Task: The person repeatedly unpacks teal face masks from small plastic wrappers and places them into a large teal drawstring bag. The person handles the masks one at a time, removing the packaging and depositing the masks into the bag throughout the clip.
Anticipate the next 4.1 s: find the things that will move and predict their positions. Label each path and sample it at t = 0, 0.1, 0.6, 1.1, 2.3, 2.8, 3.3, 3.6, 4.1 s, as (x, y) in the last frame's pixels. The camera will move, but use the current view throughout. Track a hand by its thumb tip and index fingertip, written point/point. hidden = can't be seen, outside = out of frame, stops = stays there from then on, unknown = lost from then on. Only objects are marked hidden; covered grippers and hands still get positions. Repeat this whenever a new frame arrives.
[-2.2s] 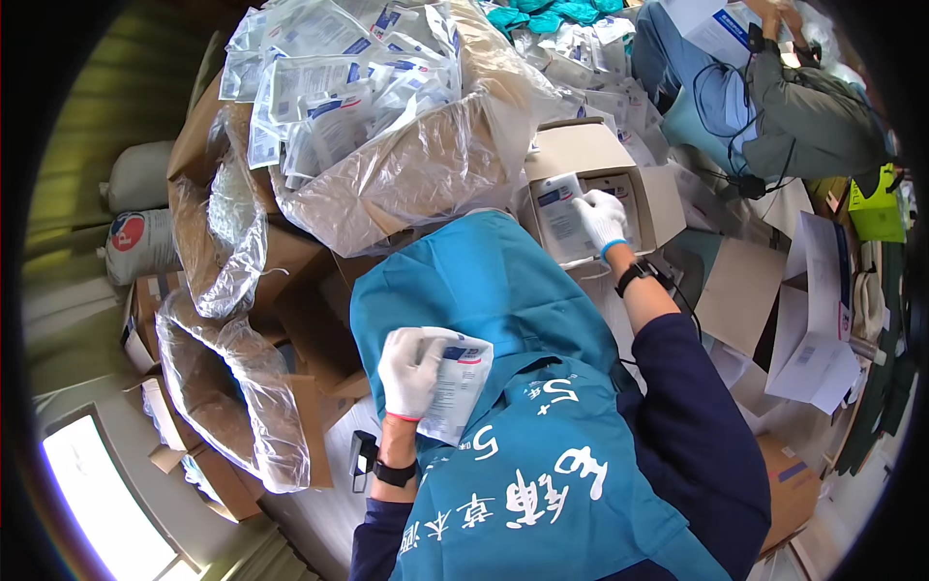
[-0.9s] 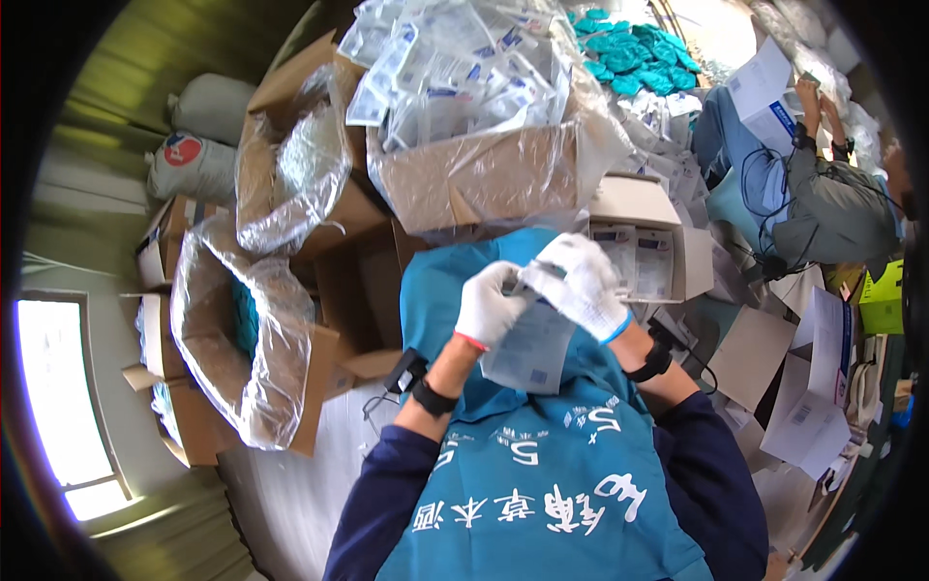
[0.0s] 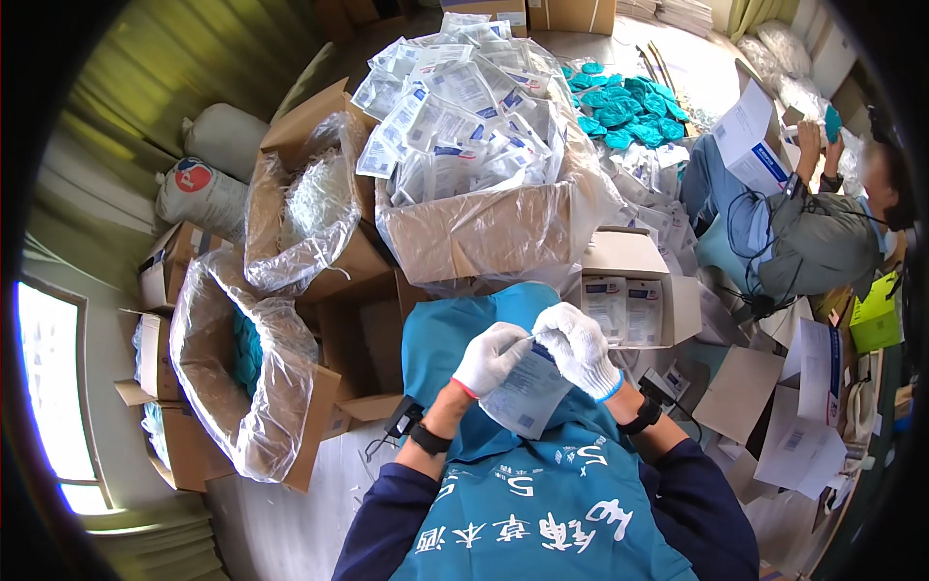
white printed mask packets (first bunch): (525, 389) (526, 389) (500, 382) (516, 438) (489, 428) (517, 405) (481, 352) (476, 369) (494, 370)
teal face masks (first bunch): hidden hidden hidden (528, 429) (522, 420) (537, 413) (456, 320) (445, 353) (338, 373)
left hand: (524, 347)/(526, 339) (527, 347)/(527, 346) (506, 336)/(503, 341) (480, 412)/(483, 411) (478, 372)/(475, 372) (463, 375)/(460, 378) (402, 339)/(415, 346) (429, 338)/(435, 341) (281, 343)/(292, 338)
right hand: (544, 335)/(546, 329) (543, 336)/(544, 330) (506, 314)/(519, 314) (513, 340)/(515, 344) (476, 361)/(480, 360) (501, 321)/(511, 323) (499, 382)/(491, 345) (511, 381)/(505, 366) (522, 375)/(532, 361)

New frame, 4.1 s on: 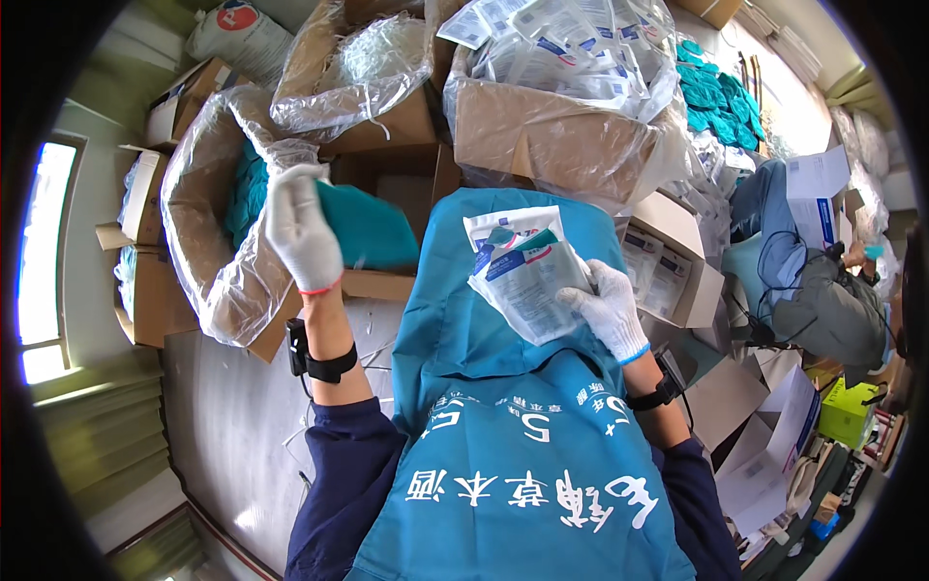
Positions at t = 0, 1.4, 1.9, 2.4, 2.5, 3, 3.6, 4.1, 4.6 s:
white printed mask packets (first bunch): (528, 279) (569, 86) (578, 77) stops
teal face masks (first bunch): (366, 228) (451, 261) (468, 242) (447, 268) (453, 255) (491, 187) (495, 216) (452, 236) (476, 211)
bunch of white elastic ear straps: hidden hidden hidden hidden hidden (513, 254) (532, 206) (515, 127) (515, 181)
left hand: (306, 176)/(322, 173) (413, 233)/(415, 230) (418, 210)/(427, 209) (375, 207)/(422, 220) (380, 206)/(428, 217) (469, 195)/(477, 194) (513, 226)/(512, 216) (422, 252)/(449, 311) (417, 226)/(451, 218)
right hand: (562, 295)/(575, 284) (601, 99)/(604, 82) (629, 101)/(642, 78) (485, 299)/(468, 272) (475, 310)/(472, 261) (523, 244)/(514, 255) (527, 164)/(537, 187) (545, 118)/(511, 132) (514, 218)/(508, 212)

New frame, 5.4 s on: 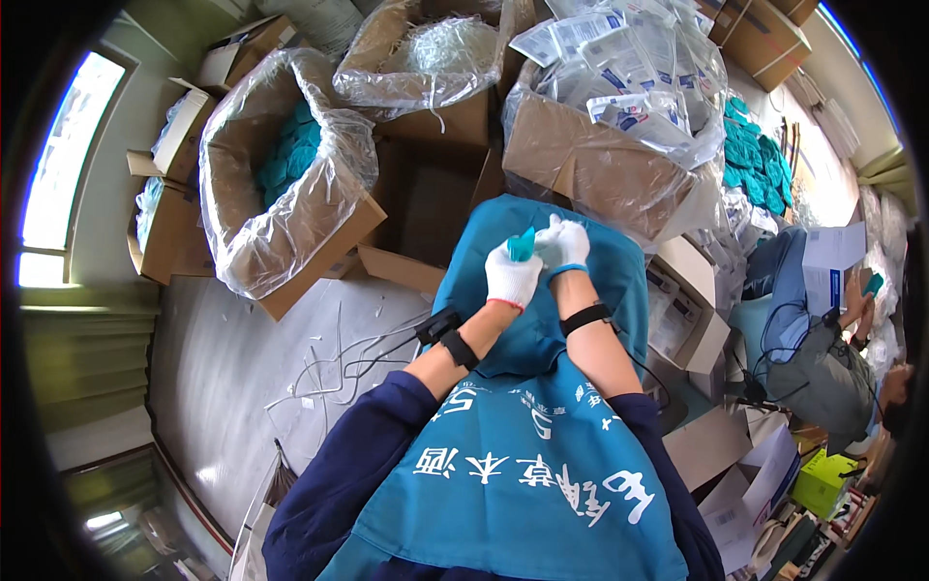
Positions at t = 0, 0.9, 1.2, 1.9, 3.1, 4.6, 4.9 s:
teal face masks (first bunch): (521, 245) (275, 146) hidden hidden hidden hidden hidden
bunch of white elastic ear straps: (547, 244) (620, 270) (630, 289) (619, 288) (583, 287) (646, 314) (644, 306)
left hand: (535, 258)/(536, 253) (279, 183)/(284, 176) (483, 241)/(486, 209) (587, 275)/(601, 282) (585, 326)/(588, 327) (635, 278)/(644, 320) (637, 323)/(635, 342)
right hand: (542, 219)/(551, 228) (648, 238)/(632, 233) (670, 253)/(657, 256) (654, 255)/(643, 257) (594, 285)/(581, 297) (715, 230)/(717, 280) (705, 233)/(704, 277)

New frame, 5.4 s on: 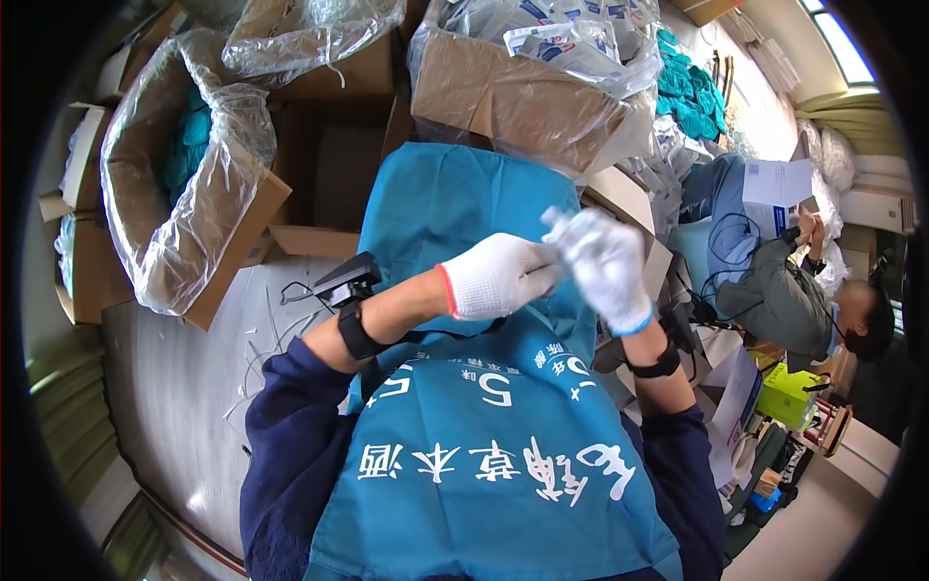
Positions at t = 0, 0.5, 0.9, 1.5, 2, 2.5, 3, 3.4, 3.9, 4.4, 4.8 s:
bunch of white elastic ear straps: (560, 235) (538, 392) (591, 346) (493, 215) (372, 80) hidden hidden hidden hidden hidden hidden
white printed mask packets (second bunch): hidden hidden hidden hidden hidden hidden (574, 235) (580, 231) (609, 232) (477, 230) (502, 267)
left hand: (555, 280)/(540, 290) (481, 394)/(473, 385) (339, 264)/(345, 273) (504, 239)/(492, 210) (382, 83)/(385, 83) (400, 144)/(384, 118) (419, 172)/(405, 146) (418, 171)/(403, 147) (455, 174)/(463, 136) (495, 216)/(494, 209) (495, 257)/(505, 250)
right hand: (575, 230)/(576, 247) (528, 408)/(535, 402) (591, 354)/(597, 366) (519, 204)/(495, 204) (536, 252)/(510, 254) (559, 269)/(543, 271) (591, 240)/(608, 240) (592, 230)/(600, 232) (645, 236)/(642, 228) (551, 229)/(559, 207) (519, 248)/(522, 240)

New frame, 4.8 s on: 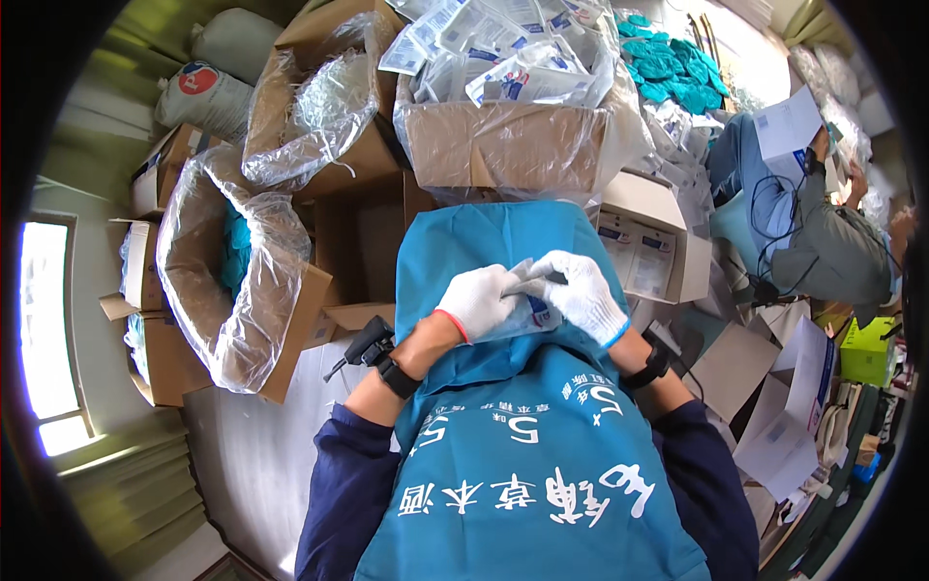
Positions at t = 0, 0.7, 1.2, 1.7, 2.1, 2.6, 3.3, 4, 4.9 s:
white printed mask packets (second bunch): (520, 308) (497, 328) (485, 323) (453, 342) (480, 333) (480, 346) (464, 347) (469, 272) (521, 283)
teal face masks (second bunch): hidden hidden hidden hidden hidden hidden (467, 316) (427, 271) (322, 230)
left hand: (513, 300)/(522, 291) (504, 314)/(511, 312) (502, 292)/(501, 290) (502, 350)/(492, 353) (476, 320)/(477, 318) (477, 304)/(470, 293) (459, 298)/(453, 302) (392, 261)/(398, 269) (321, 252)/(322, 232)
right hand: (529, 287)/(532, 278) (534, 304)/(535, 299) (501, 269)/(510, 275) (469, 317)/(470, 313) (495, 253)/(476, 258) (482, 287)/(486, 285) (454, 278)/(469, 279) (508, 322)/(492, 278) (558, 289)/(547, 277)

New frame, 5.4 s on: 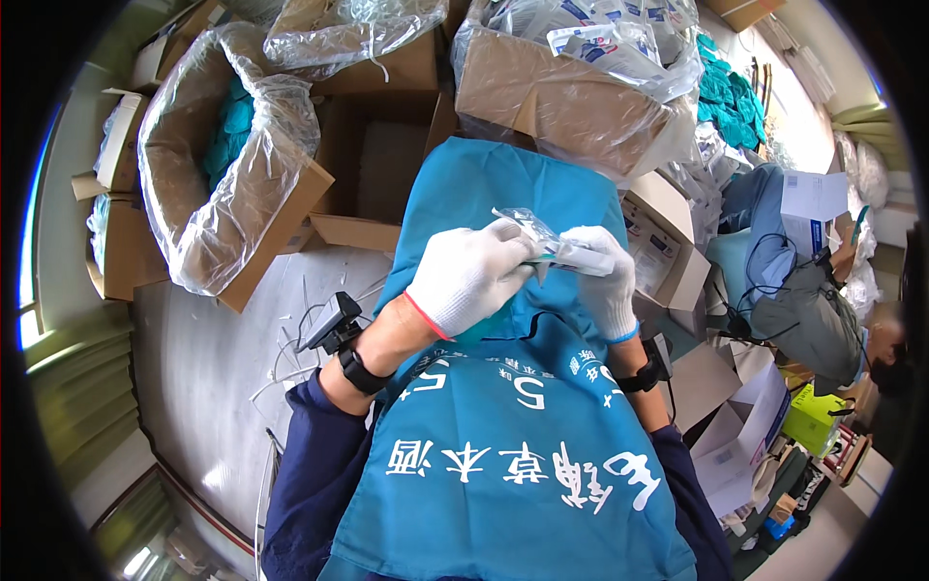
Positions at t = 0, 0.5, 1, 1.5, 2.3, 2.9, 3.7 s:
white printed mask packets (second bunch): (555, 247) (545, 231) outside (578, 7) stops
teal face masks (second bunch): (491, 312) (462, 241) (427, 199) (509, 159) (555, 156) (538, 164) (537, 198)
left hand: (522, 273)/(530, 254) (459, 228)/(447, 212) (393, 183)/(398, 176) (390, 160)/(434, 183) (519, 207)/(519, 218) (523, 193)/(495, 151) (539, 229)/(530, 220)
right hand: (569, 252)/(567, 240) (587, 231)/(578, 223) (692, 38)/(712, 23) (547, 175)/(541, 156) (571, 170)/(559, 169) (568, 177)/(558, 190) (548, 147)/(538, 161)

